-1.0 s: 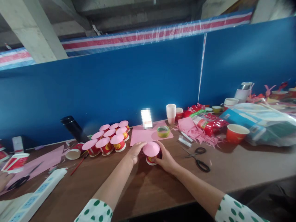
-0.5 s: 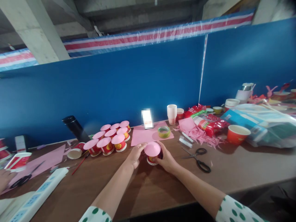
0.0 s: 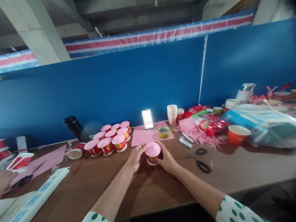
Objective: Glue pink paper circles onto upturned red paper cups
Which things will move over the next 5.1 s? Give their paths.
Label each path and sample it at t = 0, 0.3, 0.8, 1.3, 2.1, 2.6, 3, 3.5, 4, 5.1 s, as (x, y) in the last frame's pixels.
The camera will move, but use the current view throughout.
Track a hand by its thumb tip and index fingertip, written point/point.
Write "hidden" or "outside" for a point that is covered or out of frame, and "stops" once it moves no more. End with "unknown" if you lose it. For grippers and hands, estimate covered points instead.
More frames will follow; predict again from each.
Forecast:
red paper cup with pink circle: (153, 154) (153, 154) (152, 154) (150, 156) (89, 166) (86, 161) (86, 161) (86, 160) (85, 160) (83, 161)
left hand: (148, 146)/(148, 143) (149, 147)/(149, 144) (147, 154)/(146, 146) (154, 164)/(147, 150) (93, 169)/(83, 168) (90, 164)/(80, 165) (88, 164)/(77, 164) (88, 164)/(78, 165) (87, 164)/(78, 164) (91, 163)/(75, 165)
right hand: (155, 159)/(156, 141) (154, 159)/(157, 141) (154, 159)/(156, 142) (152, 161)/(156, 142) (150, 164)/(153, 146) (150, 165)/(153, 147) (151, 164)/(153, 147) (150, 164)/(153, 147) (150, 164)/(153, 147) (152, 160)/(153, 147)

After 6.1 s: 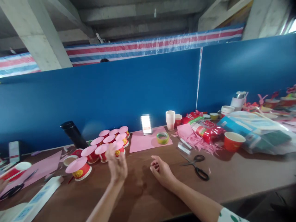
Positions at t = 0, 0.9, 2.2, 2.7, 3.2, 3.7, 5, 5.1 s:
left hand: (120, 152)/(112, 144) (148, 146)/(151, 145) (151, 148)/(151, 146) stops
right hand: (153, 167)/(151, 158) (151, 179)/(149, 172) (169, 116)/(169, 116) (169, 116)/(170, 117) (169, 116)/(171, 116) (169, 113)/(171, 115) (169, 116)/(170, 117) (169, 116)/(171, 116)

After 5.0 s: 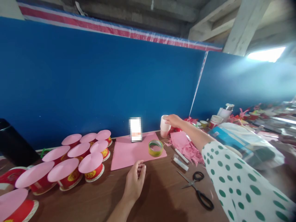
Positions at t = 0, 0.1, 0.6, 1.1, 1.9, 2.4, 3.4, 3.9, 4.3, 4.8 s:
red paper cup with gold emblem: (166, 120) (165, 119) (168, 115) (145, 152) (144, 162) (144, 162) (145, 163) (145, 163) (143, 162) (143, 169)
left hand: (145, 166)/(145, 162) (145, 166)/(145, 162) (145, 166)/(145, 163) (143, 168)/(132, 154) (144, 166)/(136, 155) (144, 167)/(136, 155) (145, 168)/(136, 157) (146, 169)/(138, 159) (147, 168)/(136, 158) (144, 176)/(134, 167)
right hand: (165, 122)/(166, 123) (165, 122)/(167, 123) (168, 112)/(169, 113) (152, 150)/(151, 155) (167, 132)/(170, 127) (164, 131)/(168, 128) (163, 131)/(167, 129) (162, 141)/(164, 136) (179, 165)/(177, 154) (200, 196)/(195, 190)

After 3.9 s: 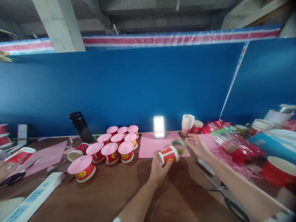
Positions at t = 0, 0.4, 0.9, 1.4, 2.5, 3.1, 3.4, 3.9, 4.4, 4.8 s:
red paper cup with gold emblem: (168, 156) (167, 155) (167, 161) hidden (163, 168) stops
translucent white glue tube: (206, 166) (206, 166) (206, 166) (206, 166) (199, 158) (203, 160) (200, 164) (201, 160) (197, 160) (196, 162)
left hand: (170, 162)/(163, 152) (170, 161)/(161, 151) (168, 167)/(159, 157) unknown
right hand: (186, 140)/(188, 136) (204, 165)/(203, 155) (231, 203)/(224, 195) (218, 175)/(214, 167) (200, 159)/(200, 157) (199, 161)/(194, 158) (196, 167)/(191, 162) (199, 165)/(197, 159) (199, 164)/(195, 158) (198, 166)/(196, 161)

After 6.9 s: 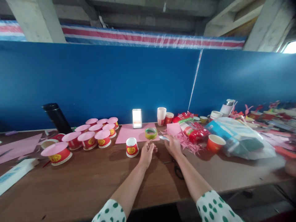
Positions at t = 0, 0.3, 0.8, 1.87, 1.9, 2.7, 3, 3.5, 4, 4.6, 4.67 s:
red paper cup with gold emblem: (132, 147) (132, 147) (132, 147) (129, 146) (129, 145) (125, 144) (127, 145) (130, 144) stops
left hand: (154, 143)/(153, 140) (158, 145)/(156, 142) (167, 151)/(168, 147) (133, 147)/(126, 139) (132, 147)/(126, 139) (119, 143)/(123, 140) (122, 143)/(125, 141) (126, 144)/(128, 139) stops
right hand: (166, 140)/(163, 136) (168, 141)/(165, 138) (168, 139)/(166, 136) (163, 136)/(161, 135) (162, 136)/(160, 135) (148, 169)/(143, 164) (142, 168)/(140, 153) (135, 156)/(136, 143) (155, 153)/(153, 145) (171, 143)/(170, 138) (171, 142)/(170, 138)

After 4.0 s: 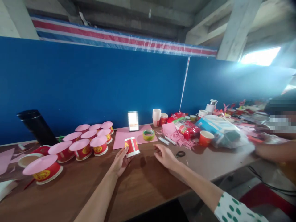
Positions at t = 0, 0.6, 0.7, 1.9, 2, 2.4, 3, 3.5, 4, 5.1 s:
red paper cup with gold emblem: (132, 147) (132, 147) (132, 147) (140, 151) stops
slim white glue stick: (170, 140) (170, 140) (169, 139) (154, 144) (155, 146) (155, 153) (154, 165) (153, 172) (153, 164) (171, 140)
left hand: (128, 148)/(130, 145) (129, 149)/(130, 145) (129, 149)/(130, 145) (134, 148)/(130, 139) (138, 147)/(136, 140) (152, 151)/(148, 154) (149, 165)/(143, 171) (148, 175)/(141, 179) (114, 198)/(107, 211) (149, 174)/(150, 179)
right hand: (156, 153)/(154, 145) (169, 142)/(167, 138) (169, 141)/(167, 137) (153, 148)/(150, 146) (153, 150)/(150, 147) (151, 153)/(148, 152) (146, 165)/(146, 164) (145, 167)/(147, 167) (147, 160)/(148, 162) (162, 143)/(160, 144)

